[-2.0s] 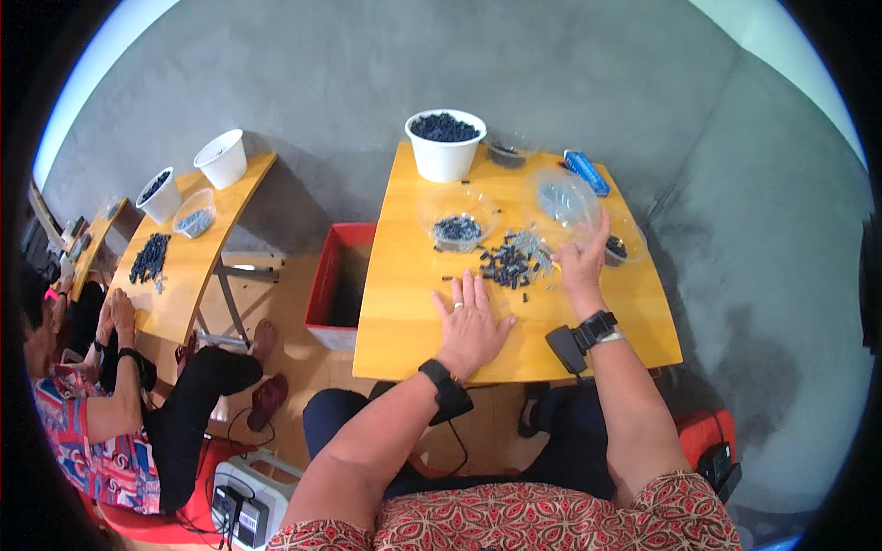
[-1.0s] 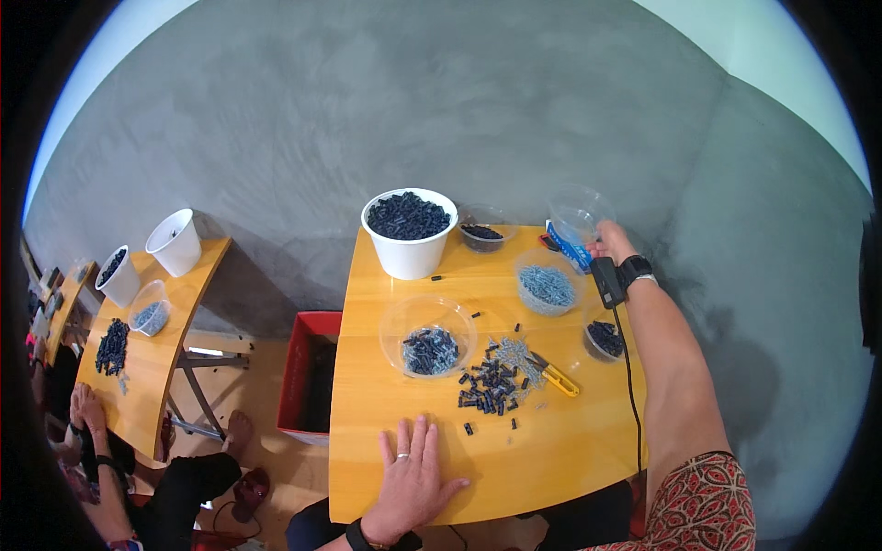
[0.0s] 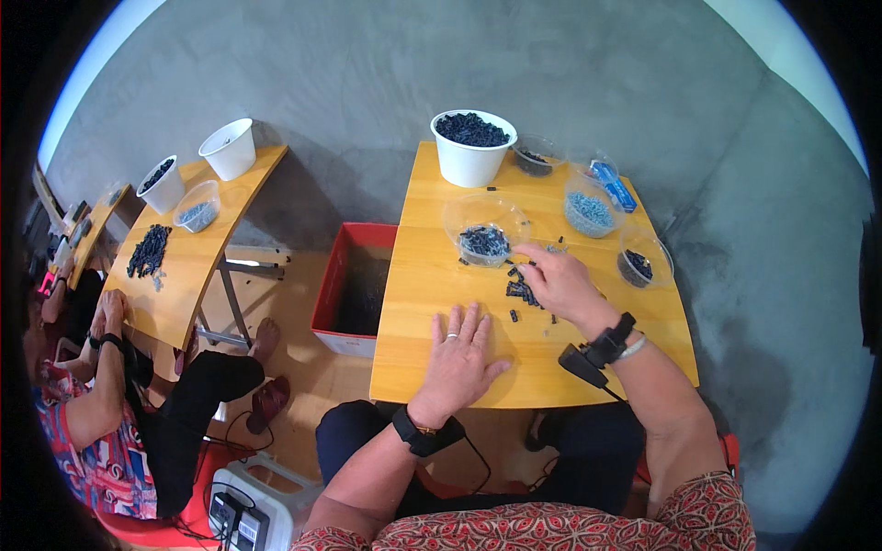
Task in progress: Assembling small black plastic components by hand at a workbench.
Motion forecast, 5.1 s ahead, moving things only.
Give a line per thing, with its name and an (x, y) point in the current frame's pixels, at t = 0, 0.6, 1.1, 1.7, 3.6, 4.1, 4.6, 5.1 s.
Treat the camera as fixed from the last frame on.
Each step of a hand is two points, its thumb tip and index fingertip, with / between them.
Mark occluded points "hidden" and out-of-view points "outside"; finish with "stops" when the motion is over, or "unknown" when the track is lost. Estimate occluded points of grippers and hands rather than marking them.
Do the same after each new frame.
black plastic housing: (463, 262) (463, 262) hidden hidden hidden (508, 352) (501, 342) (499, 341)
left hand: (503, 362)/(483, 315) (497, 354)/(485, 321) (488, 350)/(477, 319) (501, 361)/(483, 322) (508, 352)/(512, 348) (502, 351)/(505, 354) (494, 338)/(501, 339) (492, 343)/(499, 335)
right hand: (527, 268)/(522, 255) (481, 252)/(483, 247) (483, 261)/(484, 259) (573, 303)/(576, 305) (517, 358)/(509, 351) (518, 358)/(517, 349) (577, 330)/(577, 331) (558, 309)/(557, 307)

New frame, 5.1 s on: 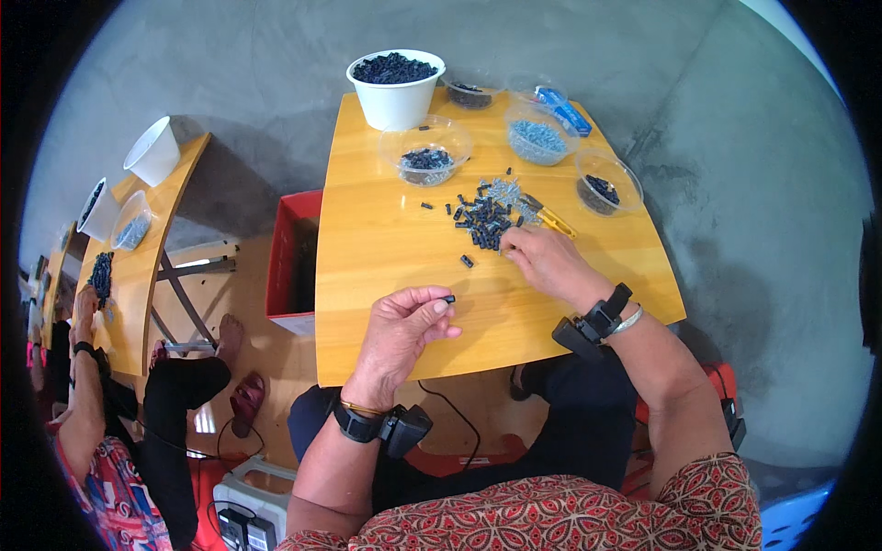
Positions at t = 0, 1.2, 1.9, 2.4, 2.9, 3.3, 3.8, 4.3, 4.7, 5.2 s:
black plastic housing: (449, 299) (453, 292) (461, 299) (463, 298) (462, 300) (462, 299) (466, 301) (467, 304) (458, 295) (437, 300)
small metal spring: hidden (503, 273) (502, 276) (483, 294) (483, 291) (479, 295) (472, 300) hidden hidden hidden
left hand: (441, 302)/(448, 292) (441, 291)/(452, 284) (449, 298)/(461, 289) (448, 297)/(462, 292) (450, 299)/(462, 292) (445, 296)/(462, 294) (450, 298)/(463, 295) (455, 303)/(467, 298) (443, 297)/(454, 292) (426, 296)/(438, 291)
right hand: (514, 251)/(514, 249) (508, 278)/(506, 270) (507, 275)/(501, 268) (492, 294)/(492, 286) (486, 296)/(483, 285) (486, 296)/(484, 288) (481, 300)/(480, 295) (477, 301)/(471, 294) (470, 319)/(463, 266) (482, 265)/(480, 256)

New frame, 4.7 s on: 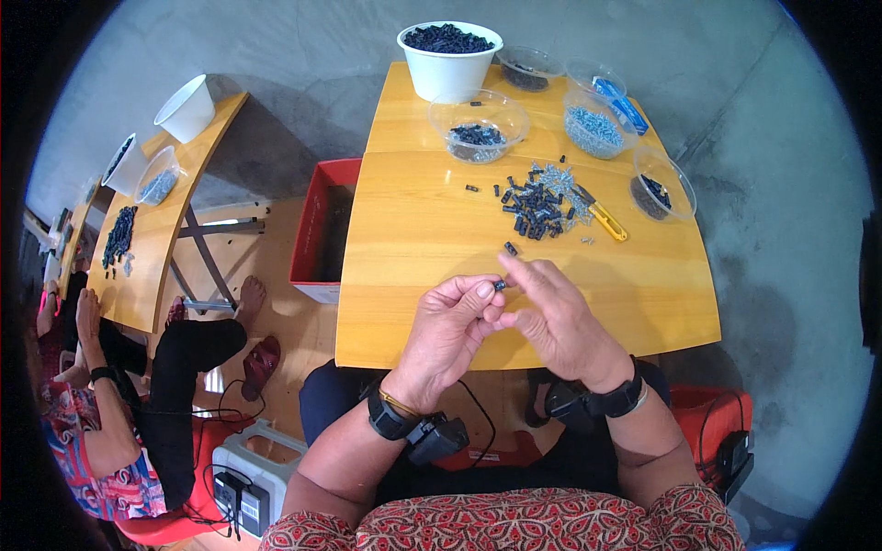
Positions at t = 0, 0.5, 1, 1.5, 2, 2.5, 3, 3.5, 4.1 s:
black plastic housing: (499, 285) (477, 287) (465, 276) (490, 264) (498, 295) hidden hidden hidden (496, 293)
left hand: (483, 285)/(496, 281) (466, 282)/(479, 279) (453, 274)/(464, 270) (474, 269)/(484, 259) (484, 287)/(493, 287) (504, 289)/(515, 285) (494, 295)/(507, 296) (495, 298)/(507, 296) (484, 286)/(495, 288)
right hand: (511, 313)/(511, 255) (530, 256)/(529, 246) (541, 240)/(528, 239) (535, 248)/(491, 266) (539, 248)/(512, 211) (510, 274)/(491, 226) (510, 279)/(495, 227) (508, 286)/(487, 231) (520, 279)/(515, 270)

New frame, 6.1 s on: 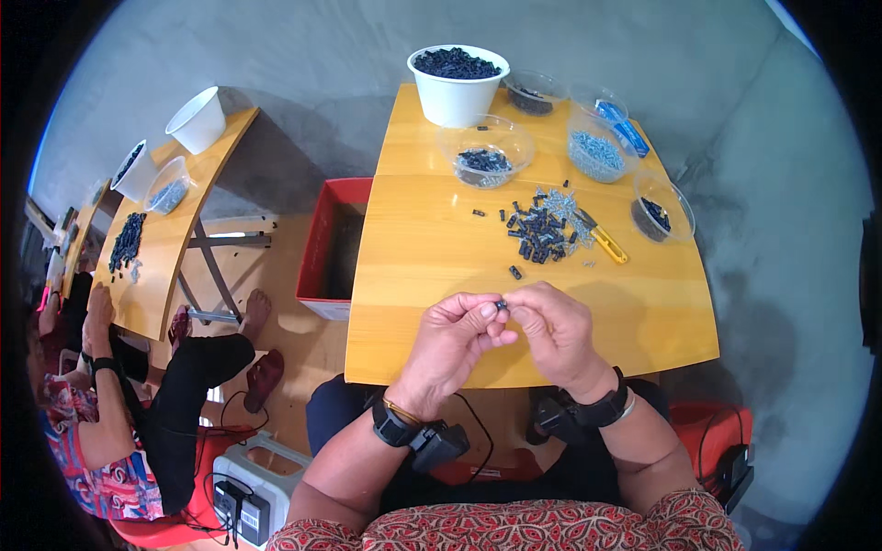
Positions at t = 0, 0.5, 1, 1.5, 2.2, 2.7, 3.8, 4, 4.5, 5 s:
black plastic housing: (500, 304) (490, 308) (476, 299) (468, 287) (475, 291) (496, 305) (498, 311) stops
thin black plastic insert: (478, 212) (478, 212) (478, 212) (478, 212) (519, 269) (514, 303) (512, 312) (512, 315) (505, 311) (505, 312)
left hand: (488, 307)/(499, 298) (484, 305)/(490, 301) (462, 294)/(472, 290) (455, 287)/(464, 281) (461, 290)/(471, 282) (483, 303)/(493, 298) (488, 309)/(499, 303) (491, 315)/(500, 311) (489, 307)/(497, 307) (489, 306)/(496, 302)
right hand: (518, 312)/(514, 299) (496, 338)/(501, 295) (516, 272)/(525, 263) (504, 206)/(510, 207) (525, 270)/(526, 266) (527, 303)/(525, 298) (523, 310)/(523, 306) (521, 313)/(520, 308) (510, 312)/(512, 311) (509, 318)/(511, 310)

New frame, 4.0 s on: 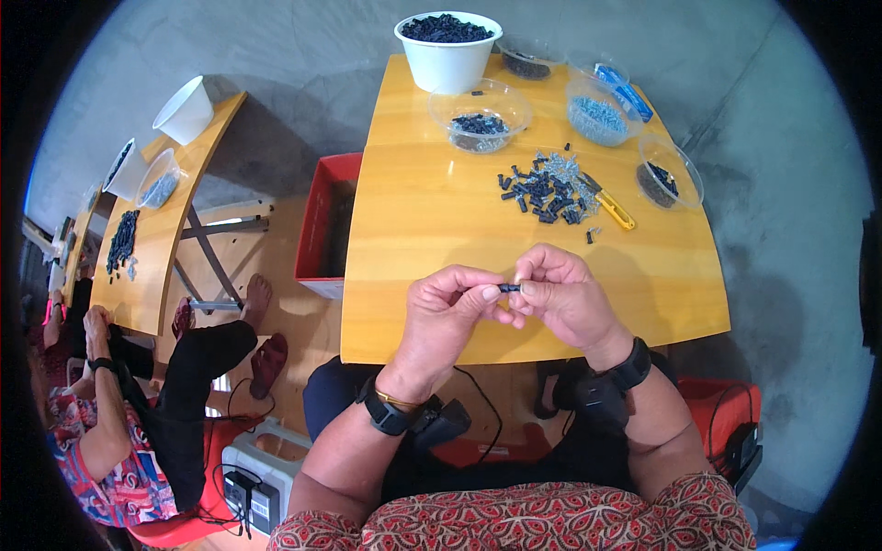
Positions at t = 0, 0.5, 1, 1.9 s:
left hand: (492, 288)/(502, 284) (490, 280)/(498, 280) (489, 279)/(497, 275) (516, 299)/(512, 295)
right hand: (524, 286)/(522, 280) (513, 285)/(514, 283) (512, 292)/(513, 283) (546, 289)/(541, 286)

